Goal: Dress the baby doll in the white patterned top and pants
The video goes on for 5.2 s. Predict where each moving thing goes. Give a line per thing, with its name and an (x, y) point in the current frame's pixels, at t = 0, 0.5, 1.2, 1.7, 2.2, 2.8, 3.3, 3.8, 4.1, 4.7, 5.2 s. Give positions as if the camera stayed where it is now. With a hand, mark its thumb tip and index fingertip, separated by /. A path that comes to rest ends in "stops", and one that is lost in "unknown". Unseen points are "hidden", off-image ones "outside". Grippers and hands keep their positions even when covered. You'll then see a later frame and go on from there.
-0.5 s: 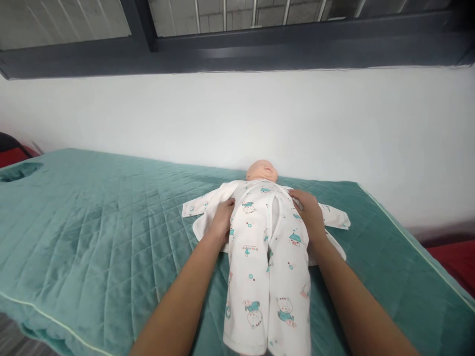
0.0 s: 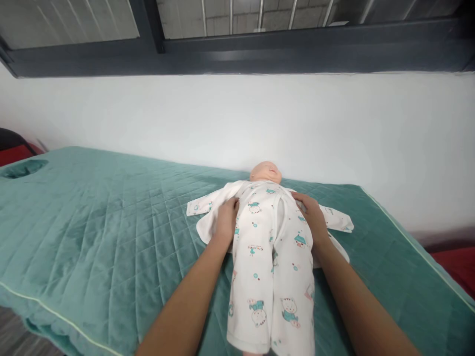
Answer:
white patterned baby pants: (272, 259) (268, 258) (268, 257) (269, 255) (269, 257) (274, 270) (277, 270) (287, 279) (288, 284) (281, 277) (283, 288)
right hand: (294, 203)/(290, 196) (294, 203)/(289, 197) (283, 197)/(285, 199) (282, 186)/(285, 193) (286, 195)/(276, 191) (309, 266)/(306, 242) outside/(301, 326) outside outside outside outside

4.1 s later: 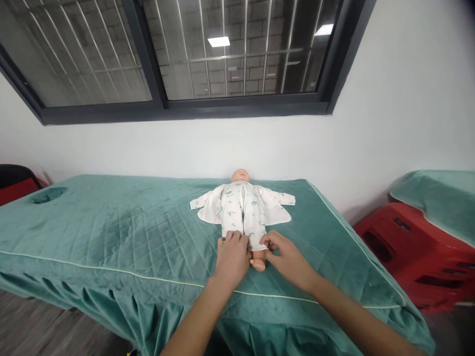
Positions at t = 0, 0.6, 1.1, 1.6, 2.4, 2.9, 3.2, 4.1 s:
white patterned baby pants: (243, 215) (243, 215) (242, 218) (242, 222) (241, 219) (239, 223) stops
left hand: (247, 249)/(248, 250) (249, 255)/(248, 258) (243, 258)/(242, 263) (245, 267)/(245, 270) (221, 261)/(223, 260) (220, 270)/(219, 273) (221, 274)/(222, 274) (242, 269)/(248, 266)
right hand: (268, 251)/(264, 250) (262, 264)/(259, 258) (268, 260)/(266, 261) (273, 273)/(270, 275) (242, 254)/(239, 255) (245, 265)/(244, 269) (249, 268)/(244, 270) (264, 271)/(265, 276)

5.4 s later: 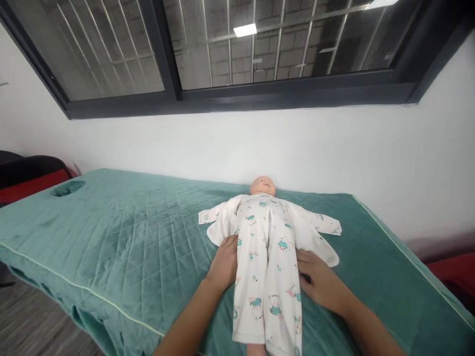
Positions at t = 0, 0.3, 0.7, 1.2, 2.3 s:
left hand: (248, 253)/(251, 248) (240, 252)/(240, 252) (228, 254)/(235, 251) (222, 247)/(222, 235) (220, 247)/(223, 239)
right hand: (301, 276)/(293, 281) (293, 273)/(293, 280) (316, 259)/(317, 258) (323, 250)/(328, 255) (301, 242)/(299, 235)

